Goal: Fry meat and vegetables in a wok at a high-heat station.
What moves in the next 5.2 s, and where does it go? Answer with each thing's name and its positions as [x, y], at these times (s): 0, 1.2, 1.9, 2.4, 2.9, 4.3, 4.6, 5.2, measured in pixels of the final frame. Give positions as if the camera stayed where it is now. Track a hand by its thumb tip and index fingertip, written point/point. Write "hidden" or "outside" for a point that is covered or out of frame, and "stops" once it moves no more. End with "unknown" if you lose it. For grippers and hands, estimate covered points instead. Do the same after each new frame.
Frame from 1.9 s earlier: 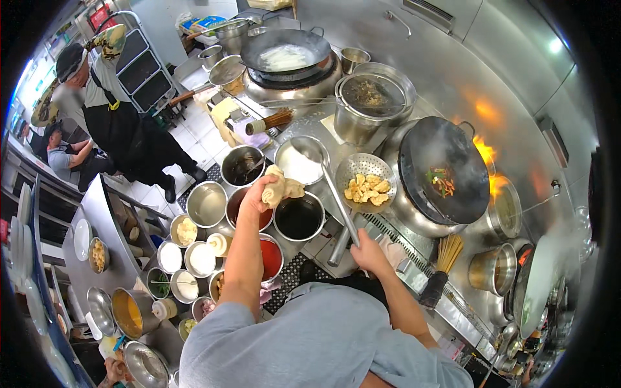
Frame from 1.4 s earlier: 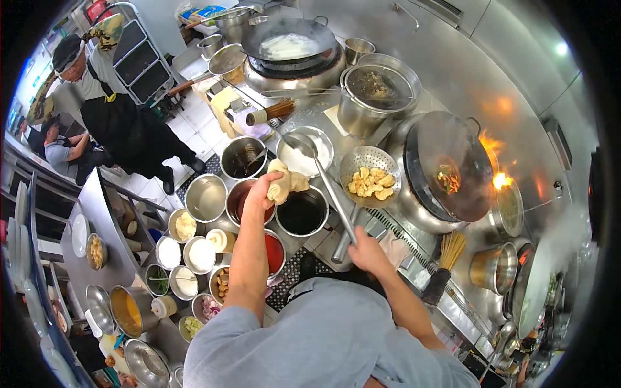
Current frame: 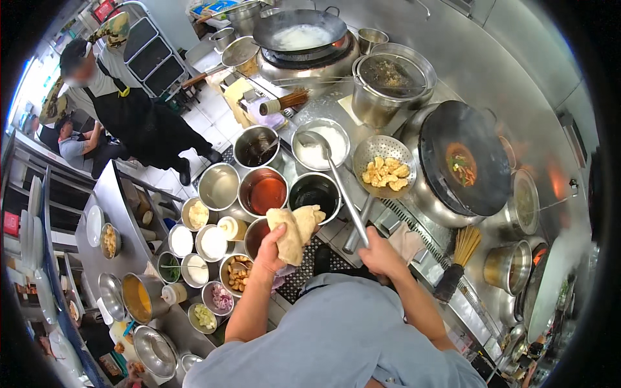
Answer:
long steel ladle with wooden grip: [340, 184] [347, 179] [346, 183] [346, 184] [359, 173] [480, 210] [473, 208] [484, 206]
beige cloth: [295, 230] [311, 248] [310, 249] [309, 247] [322, 253] [361, 227] [348, 228] [427, 171]
perforated steel skimmer: [384, 169] [384, 169] [384, 169] [384, 169] [384, 169] [387, 166] [382, 143] [458, 103]
batch of fried meat pieces: [385, 173] [385, 173] [385, 173] [385, 173] [385, 173] [405, 177] [417, 159] [480, 170]
left hand: [281, 221]/[300, 212] [297, 238]/[314, 232] [296, 240]/[313, 232] [297, 237]/[314, 228] [310, 241]/[326, 231] [365, 226]/[368, 223] [359, 235]/[360, 217] [425, 181]/[424, 156]
right hand: [365, 244]/[370, 236] [365, 244]/[370, 235] [363, 247]/[368, 240] [368, 244]/[368, 238] [387, 239]/[383, 235] [470, 243]/[474, 224] [464, 247]/[468, 227] [474, 226]/[475, 217]

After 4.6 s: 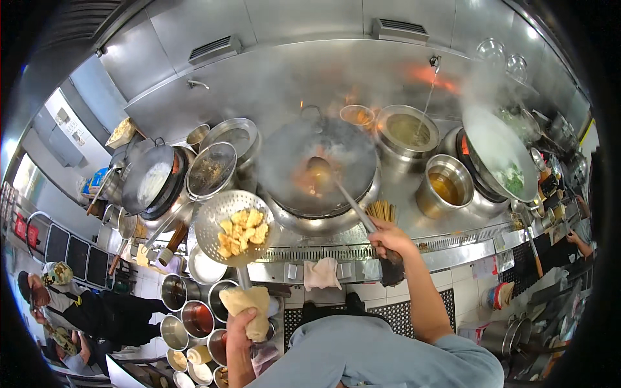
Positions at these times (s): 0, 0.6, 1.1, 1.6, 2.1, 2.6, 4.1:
long steel ladle with wooden grip: [349, 200] [348, 194] [351, 184] [383, 196] [367, 214] [355, 195] [416, 199]
beige cloth: [248, 308] [276, 219] [262, 294] [284, 256] [318, 221] [308, 226] [329, 287]
perforated steel skimmer: [235, 229] [269, 138] [266, 238] [261, 230] stops
large black wok: [318, 167] [318, 167] [318, 167] [318, 167] [327, 176] [322, 175] [329, 164]
batch of fried meat pieces: [243, 232] [317, 175] [319, 175] [329, 183] [325, 162] [313, 152] [326, 166]
left hand: [254, 309]/[256, 293] [281, 228]/[265, 212] [258, 293]/[272, 284] [276, 247]/[288, 243] [318, 207]/[321, 206] [309, 217]/[312, 216] [334, 287]/[334, 277]
right hand: [369, 235]/[362, 215] [354, 217]/[351, 209] [358, 208]/[355, 192] [404, 243]/[404, 212] [396, 244]/[388, 219] [390, 224]/[381, 195] [407, 264]/[418, 248]

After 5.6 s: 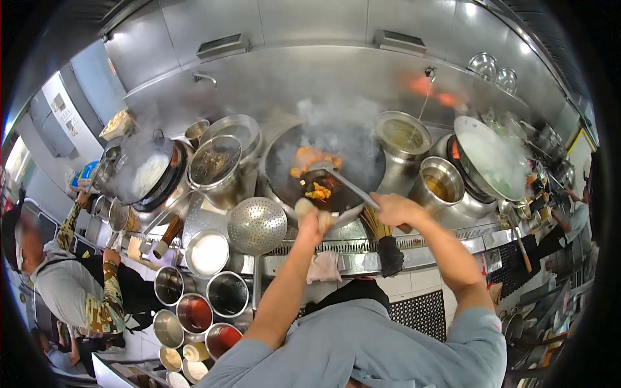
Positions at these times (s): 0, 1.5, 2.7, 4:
long steel ladle with wooden grip: [353, 187] [370, 184] [395, 194] [330, 232]
beige cloth: [313, 213] [319, 245] [315, 225] [295, 242]
large black wok: [325, 167] [334, 185] [332, 169] [332, 180]
batch of fried meat pieces: [315, 167] [330, 142] [331, 157] [333, 182]
left hand: [320, 209]/[322, 210] [322, 233]/[319, 224] [321, 223]/[300, 213] [297, 234]/[296, 237]
right hand: [382, 215]/[374, 198] [391, 228]/[388, 205] [397, 203]/[400, 206] [347, 297]/[345, 297]

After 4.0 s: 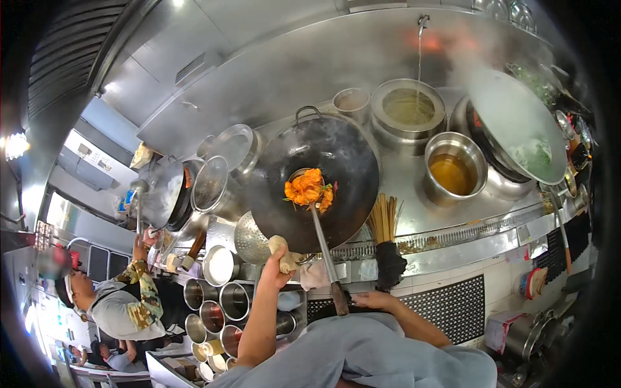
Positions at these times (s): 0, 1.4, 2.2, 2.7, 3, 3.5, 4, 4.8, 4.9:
long steel ladle with wooden grip: [321, 238] outside outside outside outside outside outside outside outside
beige cloth: [283, 253] [426, 356] [435, 331] [435, 328] [434, 333] [429, 330] [415, 349] [416, 342] [416, 342]
large black wok: [313, 182] outside [448, 378] [452, 373] [447, 379] [443, 376] [441, 384] [451, 372] [451, 372]
batch of fried meat pieces: [309, 188] hidden outside stops
left hand: [283, 246]/[285, 247] [420, 360]/[421, 359] [434, 334]/[435, 335] [434, 333]/[435, 326] [434, 336]/[434, 328] [431, 333]/[429, 332] [415, 355]/[417, 355] [417, 348]/[424, 345] [416, 349]/[425, 345]
right hand: [356, 298]/[359, 295] outside outside outside outside outside outside outside outside

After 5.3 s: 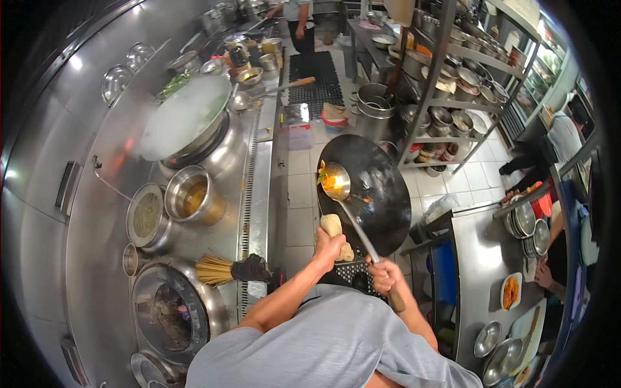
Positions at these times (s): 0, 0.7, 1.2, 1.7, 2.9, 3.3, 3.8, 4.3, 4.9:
long steel ladle with wooden grip: [356, 226] [409, 210] [343, 239] [395, 217] [509, 311] stops
beige cloth: [336, 236] [317, 247] [323, 241] [318, 243] [298, 233] [301, 236] [318, 246] stops
large black wok: [363, 197] [349, 200] [351, 203] [349, 200] [335, 204] [341, 211] [352, 218] [364, 224] [356, 225]
left hand: [339, 236]/[333, 228] [322, 244]/[322, 237] [328, 239]/[326, 234] [324, 243]/[318, 230] [301, 223]/[303, 226] [305, 225]/[308, 229] [318, 243]/[306, 243] [327, 243]/[320, 243] [325, 247]/[313, 247]
right hand: [375, 262]/[368, 258] [413, 242]/[419, 238] [374, 271]/[364, 269] [398, 246]/[400, 243] [480, 342]/[483, 335] [489, 331]/[490, 331] [486, 335]/[492, 331] [478, 336]/[486, 333] [479, 337]/[490, 332]

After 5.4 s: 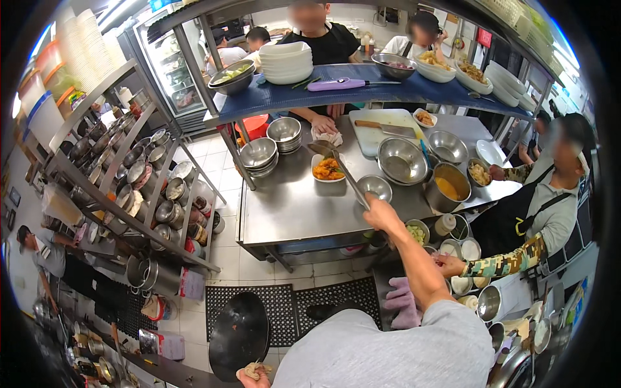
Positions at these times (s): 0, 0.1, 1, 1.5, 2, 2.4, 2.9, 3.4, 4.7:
long steel ladle with wooden grip: [347, 176] [346, 176] [343, 175] [306, 218] [184, 364] [185, 369] hidden hidden hidden
beige cloth: [255, 371] [255, 371] [256, 371] outside outside outside outside outside outside
large black wok: [240, 338] [239, 336] [241, 337] [247, 324] [159, 343] outside outside outside outside
left hand: [259, 367]/[264, 372] [255, 367]/[261, 373] [260, 367]/[262, 374] [251, 359]/[252, 362] outside outside outside outside outside
right hand: [369, 209]/[367, 196] [368, 209]/[366, 196] [369, 209]/[366, 193] [331, 253]/[320, 239] [236, 362]/[207, 358] [267, 357]/[262, 360] outside unknown

